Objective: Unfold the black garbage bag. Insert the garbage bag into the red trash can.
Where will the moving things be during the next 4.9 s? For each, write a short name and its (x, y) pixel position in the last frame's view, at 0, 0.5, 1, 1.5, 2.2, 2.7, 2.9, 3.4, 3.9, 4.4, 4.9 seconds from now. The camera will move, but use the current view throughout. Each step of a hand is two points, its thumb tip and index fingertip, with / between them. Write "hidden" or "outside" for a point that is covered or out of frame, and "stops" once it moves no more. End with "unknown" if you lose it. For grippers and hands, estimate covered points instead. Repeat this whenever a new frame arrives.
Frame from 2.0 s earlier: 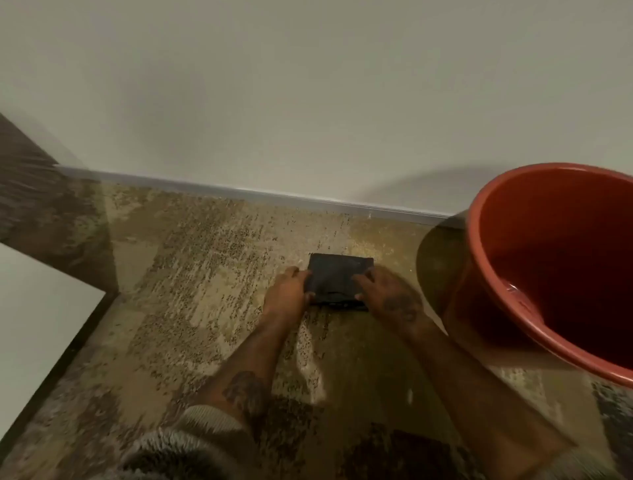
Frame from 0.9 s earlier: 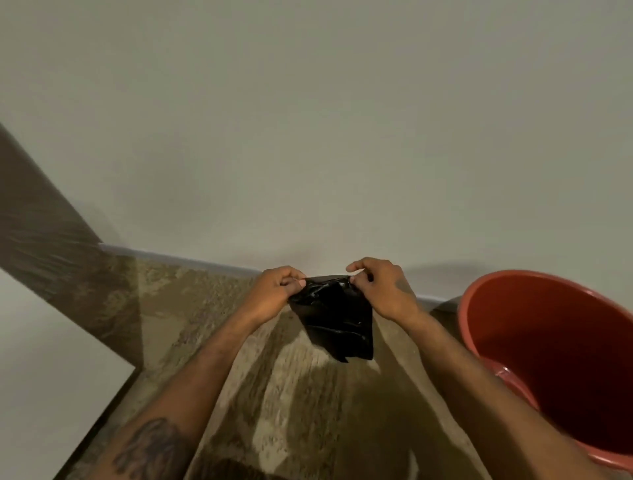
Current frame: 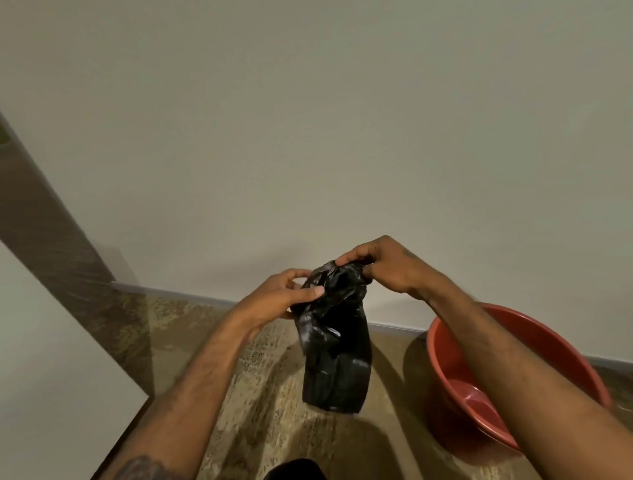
black garbage bag: (334, 335) (346, 328) (347, 295) (346, 313) (328, 271) (327, 337) (330, 317) (336, 314) (329, 355) (353, 296) (534, 255)
left hand: (320, 292)/(318, 279) (319, 272)/(327, 275) (356, 304)/(348, 295) (342, 274)/(344, 289) (261, 221)/(262, 234) (219, 325)/(237, 327) (247, 289)/(247, 301) (241, 294)/(246, 294) (274, 347)/(273, 345) (263, 253)/(271, 243) (448, 178)/(442, 164)
right hand: (365, 275)/(337, 265) (364, 265)/(357, 257) (330, 269)/(328, 287) (336, 288)/(326, 297) (398, 214)/(396, 223) (425, 325)/(418, 326) (423, 285)/(417, 281) (428, 265)/(420, 267) (389, 357)/(393, 374) (476, 225)/(454, 238) outside

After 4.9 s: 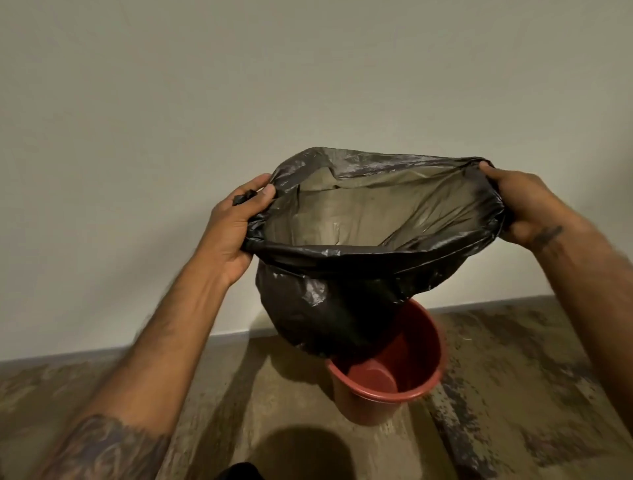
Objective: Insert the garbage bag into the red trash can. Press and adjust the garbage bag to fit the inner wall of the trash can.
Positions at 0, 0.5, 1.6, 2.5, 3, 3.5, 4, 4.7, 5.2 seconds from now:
black garbage bag: (356, 247) (415, 285) (382, 327) (382, 337) (386, 342) (383, 352) (383, 346) (378, 354) (380, 357)
left hand: (275, 194)/(272, 180) (340, 252)/(332, 240) (346, 279)/(342, 283) (334, 337)/(329, 339) (315, 352)/(322, 357) (321, 371)/(333, 372) (307, 306)/(297, 300) (350, 369)/(348, 333) (380, 383)/(369, 351)
right hand: (477, 163)/(464, 172) (516, 242)/(505, 250) (421, 280)/(413, 278) (443, 340)/(434, 338) (458, 361)/(450, 363) (449, 374)/(428, 374) (465, 306)/(472, 307) (413, 371)/(394, 348) (385, 356)/(357, 344)

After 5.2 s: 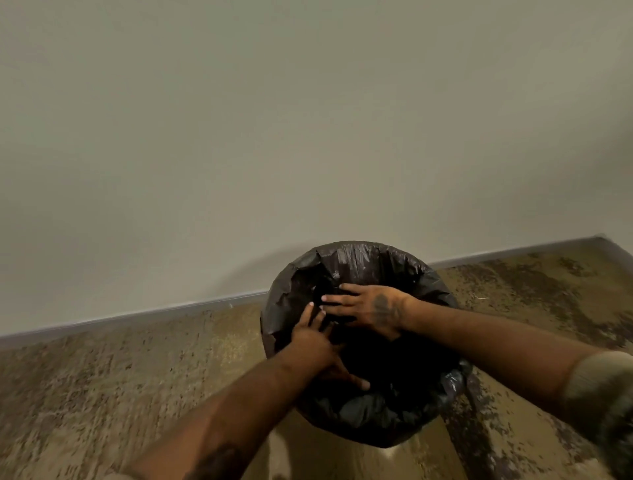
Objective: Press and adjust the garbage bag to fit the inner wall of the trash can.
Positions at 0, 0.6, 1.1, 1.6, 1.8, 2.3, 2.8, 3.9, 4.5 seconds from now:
left hand: (363, 382)/(350, 331) (353, 326)/(349, 312) (320, 330)/(329, 290) (345, 385)/(340, 329) (368, 308)/(360, 284) (329, 252)/(316, 250) (302, 297)/(262, 271) (344, 415)/(340, 410) (298, 313)/(274, 274)
right hand: (374, 336)/(335, 319) (356, 323)/(352, 311) (391, 383)/(403, 358) (399, 371)/(397, 332) (368, 315)/(369, 299) (364, 252)/(363, 235) (418, 283)/(431, 261) (387, 418)/(390, 411) (428, 297)/(437, 277)

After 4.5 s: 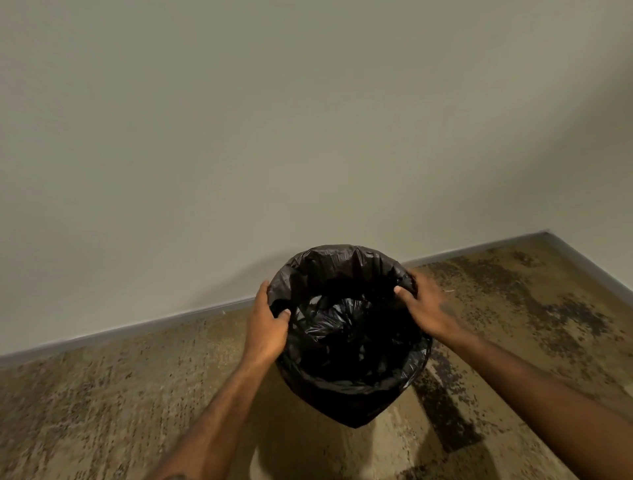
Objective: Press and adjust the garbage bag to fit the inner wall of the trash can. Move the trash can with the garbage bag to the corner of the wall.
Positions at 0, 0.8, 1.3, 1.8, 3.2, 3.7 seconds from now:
black garbage bag: (348, 332) (353, 324) (404, 217) hidden (606, 252) (593, 270)
red plastic trash can: (348, 334) (353, 326) (409, 212) hidden (607, 253) (593, 271)
left hand: (289, 309)/(266, 277) (271, 304)/(276, 310) (234, 180)/(244, 185) unknown
right hand: (397, 288)/(404, 272) (413, 284)/(419, 304) (525, 156)/(518, 201) unknown

